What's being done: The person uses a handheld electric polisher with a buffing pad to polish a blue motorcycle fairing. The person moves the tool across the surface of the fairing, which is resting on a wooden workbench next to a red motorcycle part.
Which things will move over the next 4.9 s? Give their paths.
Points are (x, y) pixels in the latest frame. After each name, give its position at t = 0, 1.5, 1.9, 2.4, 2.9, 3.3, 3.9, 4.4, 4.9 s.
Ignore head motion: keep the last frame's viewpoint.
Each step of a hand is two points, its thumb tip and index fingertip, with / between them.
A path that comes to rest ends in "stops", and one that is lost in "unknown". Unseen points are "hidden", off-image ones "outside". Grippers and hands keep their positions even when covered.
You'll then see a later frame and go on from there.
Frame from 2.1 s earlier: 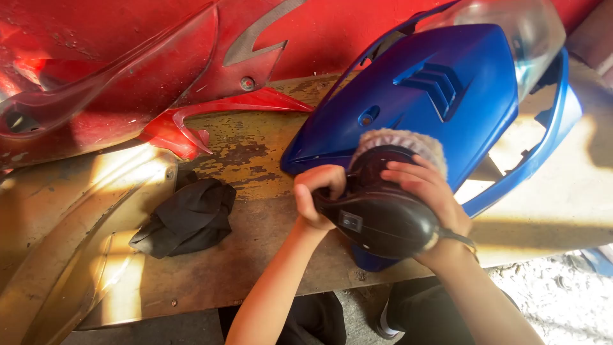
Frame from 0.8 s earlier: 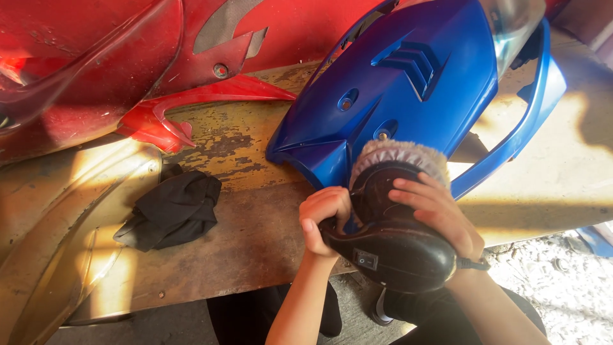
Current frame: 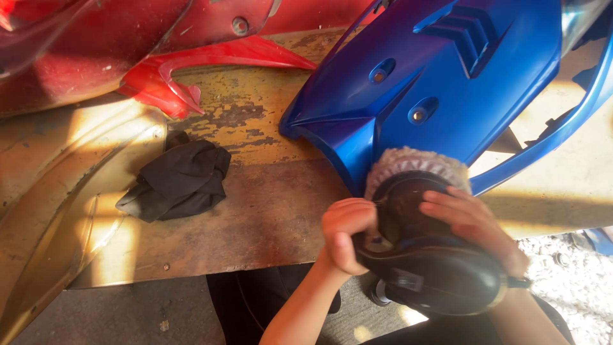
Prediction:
black electric polisher with buffing pad: (423, 242) (494, 228) (556, 205) outside outside outside outside outside outside
blue motorcycle fairing: (450, 77) (450, 77) (441, 78) (476, 95) (495, 99) (469, 75) (450, 70) stops
left hand: (344, 233)/(360, 238) (381, 190)/(385, 155) (311, 115)/(331, 117) (384, 163)/(375, 159) (410, 182)/(384, 186) (406, 168)/(380, 178) (401, 200)/(424, 172) outside outside/(576, 102)
right hand: (448, 231)/(430, 210) (525, 224)/(533, 207) (509, 194)/(591, 171) (567, 219)/outside (588, 196)/outside outside (601, 148)/outside (560, 141)/outside (542, 134)/outside

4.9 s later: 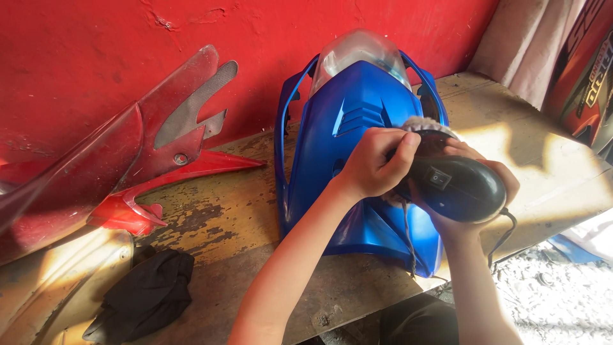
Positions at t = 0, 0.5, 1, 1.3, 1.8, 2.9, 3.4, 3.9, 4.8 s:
black electric polisher with buffing pad: (445, 176) (414, 172) (389, 172) (353, 170) (323, 169) (315, 189) (370, 204) (427, 212) (515, 259)
left hand: (413, 137)/(402, 159) (373, 134)/(369, 155) (345, 135)/(344, 155) (306, 136)/(312, 159) (269, 139)/(281, 161) (256, 162)/(270, 185) (323, 181)/(320, 196) (394, 193)/(391, 202) (511, 238)/(501, 248)
right hand: (403, 182)/(472, 159) (376, 181)/(440, 152) (355, 183)/(421, 159) (332, 185)/(378, 153) (306, 182)/(340, 148) (301, 209)/(330, 167) (366, 197)/(401, 192) (396, 217)/(430, 186) (478, 253)/(506, 222)

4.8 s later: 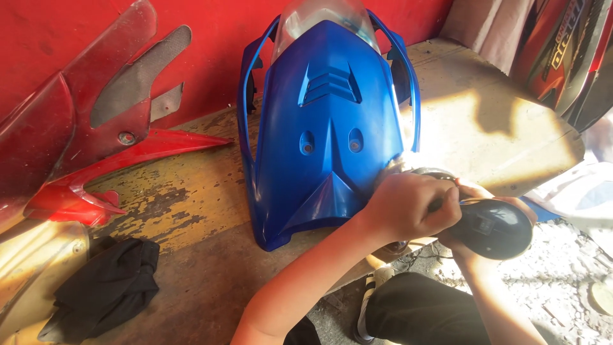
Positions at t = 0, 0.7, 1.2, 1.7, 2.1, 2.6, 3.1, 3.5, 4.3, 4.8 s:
black electric polisher with buffing pad: (465, 218) (452, 208) (420, 188) (398, 183) (376, 187) (329, 193) (276, 204) (248, 208) (211, 201) (199, 207)
left hand: (456, 196)/(448, 207) (435, 187)/(422, 200) (389, 165)/(382, 177) (357, 156)/(354, 171) (326, 158)/(321, 178) (270, 161)/(281, 186) (206, 182)/(234, 204) (177, 196)/(216, 213) (144, 200)/(187, 208) (141, 211)/(181, 215)
right hand: (434, 217)/(459, 185) (422, 211)/(476, 181) (387, 199)/(424, 168) (365, 194)/(397, 162) (344, 195)/(363, 161) (311, 222)/(355, 159) (260, 225)/(276, 174) (233, 221)/(233, 188) (217, 206)/(211, 179) (199, 210)/(194, 188)

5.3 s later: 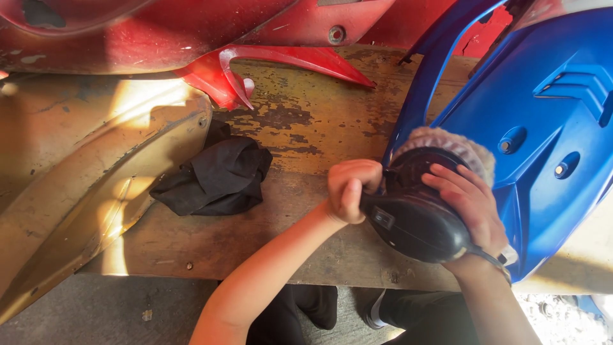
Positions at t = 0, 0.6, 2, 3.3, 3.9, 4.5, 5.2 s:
black electric polisher with buffing pad: (424, 203) (411, 190) (420, 221) outside outside outside outside
left hand: (356, 179)/(360, 192) (345, 165)/(351, 181) (350, 202)/(357, 214) (553, 217)/(511, 229) outside outside outside
right hand: (416, 210)/(445, 194) (400, 195)/(431, 174) (412, 232)/(439, 210) (571, 280)/outside (582, 286)/outside outside outside

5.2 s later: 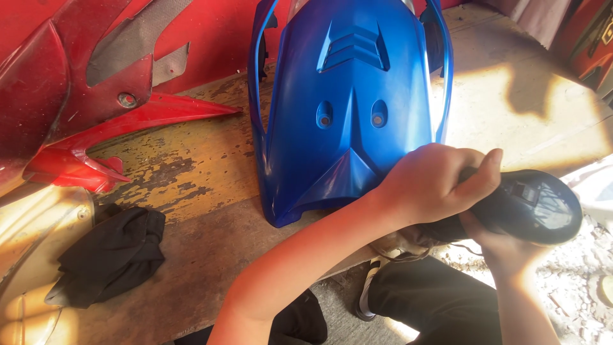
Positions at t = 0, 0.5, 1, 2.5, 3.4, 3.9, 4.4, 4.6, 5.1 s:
black electric polisher with buffing pad: (498, 207) (506, 214) (478, 215) (406, 153) (353, 104) (360, 106) (336, 103) (350, 123) (317, 119)
left hand: (502, 166)/(486, 185) (507, 169)/(486, 190) (441, 164)/(436, 182) (368, 102)/(377, 114) (308, 65)/(304, 95) (315, 73)/(310, 102) (289, 65)/(292, 95) (304, 81)/(304, 108) (270, 93)/(268, 112)
right hand: (463, 213)/(498, 190) (472, 222)/(503, 190) (441, 225)/(520, 192) (371, 156)/(440, 127) (322, 129)/(391, 74) (326, 134)/(398, 76) (309, 130)/(376, 69) (322, 147)/(388, 103) (295, 135)/(345, 95)

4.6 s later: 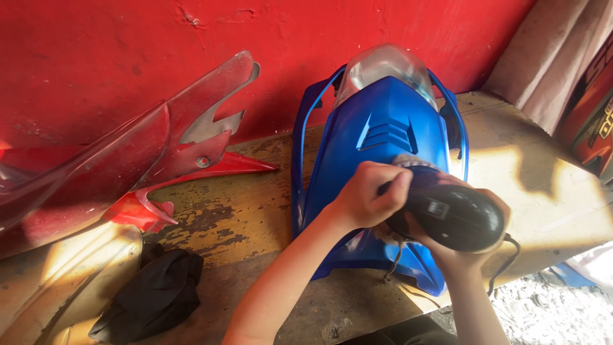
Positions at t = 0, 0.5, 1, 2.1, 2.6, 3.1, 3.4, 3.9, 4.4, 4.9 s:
black electric polisher with buffing pad: (441, 209) (410, 203) (392, 207) (364, 202) (350, 197) (339, 193) (336, 184) (328, 186) (324, 187) (312, 192)
left hand: (407, 175)/(396, 191) (375, 180)/(364, 192) (349, 183)/(341, 197) (319, 180)/(313, 193) (304, 176)/(302, 191) (295, 175)/(295, 188) (293, 165)/(299, 178) (281, 168)/(289, 183) (275, 166)/(284, 180) (265, 172)/(273, 186)
right hand: (405, 223)/(474, 195) (378, 209)/(437, 186) (363, 215)/(397, 184) (344, 208)/(376, 175) (329, 209)/(372, 175) (319, 210)/(366, 175) (320, 205)/(366, 168) (315, 209)/(361, 172) (310, 206)/(352, 171) (302, 210)/(333, 170)

